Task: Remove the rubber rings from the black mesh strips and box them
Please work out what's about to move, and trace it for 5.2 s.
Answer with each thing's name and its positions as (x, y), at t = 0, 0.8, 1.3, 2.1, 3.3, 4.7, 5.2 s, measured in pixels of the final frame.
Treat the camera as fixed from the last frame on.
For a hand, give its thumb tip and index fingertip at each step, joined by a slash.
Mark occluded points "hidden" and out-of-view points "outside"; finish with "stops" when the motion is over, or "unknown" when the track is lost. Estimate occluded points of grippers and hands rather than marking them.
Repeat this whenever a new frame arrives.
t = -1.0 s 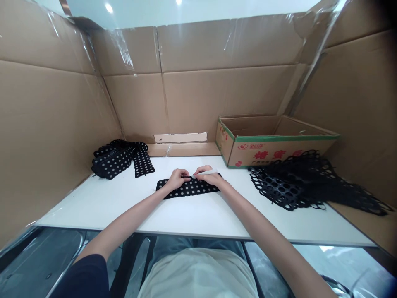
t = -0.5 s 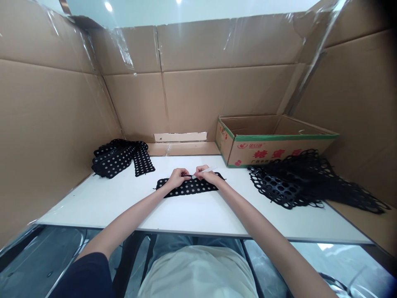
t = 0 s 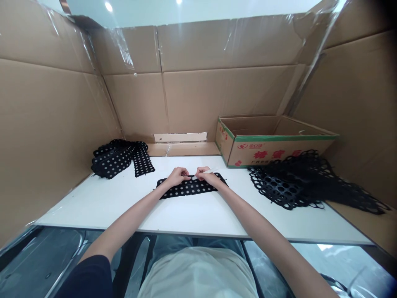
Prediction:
white pen-shaped tool: (204, 173) (209, 170) (209, 170) (205, 171) (210, 171) (204, 170) (214, 163)
right hand: (198, 175)/(199, 177) (199, 174)/(199, 174) (199, 174)/(198, 174) (198, 176)/(198, 178) (200, 174)/(200, 175) (194, 168)/(202, 176) (205, 158)/(202, 169)

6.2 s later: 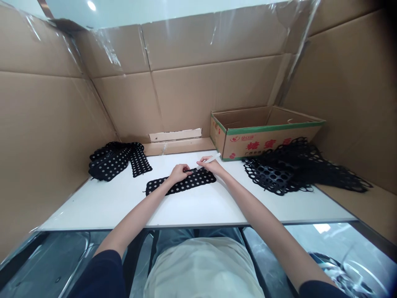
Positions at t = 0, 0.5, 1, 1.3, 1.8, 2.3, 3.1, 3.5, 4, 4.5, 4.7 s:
white pen-shaped tool: (209, 161) (205, 162) (208, 164) (208, 163) (208, 162) (208, 162) (201, 163) (202, 161) (205, 158) stops

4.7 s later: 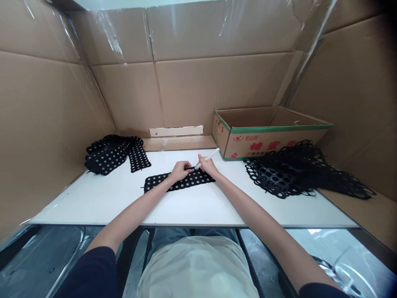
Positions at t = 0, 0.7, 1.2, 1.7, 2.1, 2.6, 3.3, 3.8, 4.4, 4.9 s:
right hand: (198, 154)/(199, 166) (194, 163)/(201, 166) (195, 164)/(202, 166) (198, 159)/(205, 163) (197, 161)/(200, 166) (196, 164)/(199, 166) (196, 165)/(202, 166) (196, 166)/(199, 166) (194, 165)/(204, 168) (195, 157)/(202, 167)

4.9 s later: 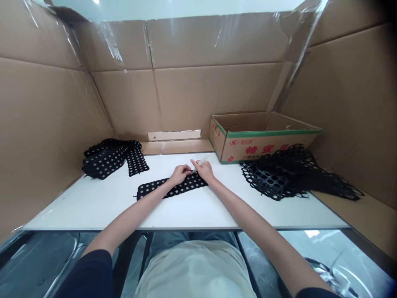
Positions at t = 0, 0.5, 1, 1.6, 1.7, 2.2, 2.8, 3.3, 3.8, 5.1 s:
black perforated mesh strip: (176, 188) (176, 188) (176, 187) (176, 187) (176, 187) (172, 189) (173, 190) (173, 190) (173, 191) (167, 192)
white pen-shaped tool: (200, 165) (203, 165) (204, 167) (210, 163) (210, 164) (210, 164) (208, 166) (209, 165) (204, 166) (213, 163)
right hand: (192, 160)/(200, 170) (192, 166)/(197, 170) (195, 165)/(199, 171) (198, 163)/(203, 169) (198, 162)/(203, 168) (196, 164)/(201, 168) (194, 167)/(199, 170) (195, 167)/(199, 170) (194, 170)/(198, 172) (197, 166)/(203, 170)

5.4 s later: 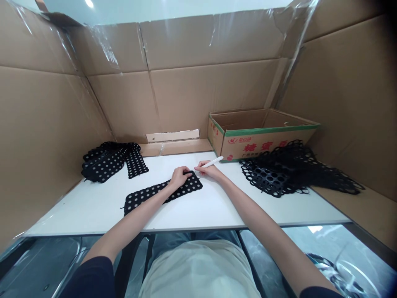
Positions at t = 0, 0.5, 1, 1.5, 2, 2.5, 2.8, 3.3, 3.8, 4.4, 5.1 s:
black perforated mesh strip: (166, 192) (166, 192) (166, 193) (164, 190) (164, 190) (193, 174) (208, 172) (210, 168) (206, 170) stops
white pen-shaped tool: (210, 164) (208, 165) (207, 166) (203, 168) (202, 166) (223, 156) (241, 146) (254, 147) (252, 147) (210, 158) (196, 168)
left hand: (191, 174)/(191, 174) (191, 174)/(190, 174) (191, 174)/(190, 174) (191, 174)/(192, 174) (191, 174)/(192, 173) (183, 165)/(184, 163) (185, 173)/(180, 169) (188, 174)/(184, 170) (183, 175)/(178, 171) (182, 169)/(174, 175) (180, 168)/(172, 173)
right hand: (195, 168)/(200, 171) (194, 169)/(198, 171) (193, 170)/(197, 172) (194, 172)/(198, 174) (196, 173)/(201, 172) (215, 152)/(216, 156) (237, 145)/(239, 147) (252, 141)/(251, 145) (249, 143)/(246, 148) (196, 158)/(203, 164) (189, 169)/(188, 169)

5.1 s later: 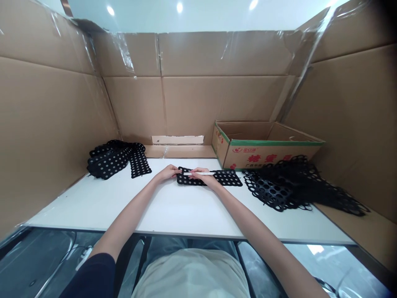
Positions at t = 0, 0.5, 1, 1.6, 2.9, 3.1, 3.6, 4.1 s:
left hand: (184, 171)/(175, 176) (184, 172)/(177, 176) (182, 173)/(176, 177) (183, 174)/(174, 178) (182, 171)/(175, 176) (186, 174)/(176, 177) (185, 171)/(179, 175) (189, 171)/(185, 175)

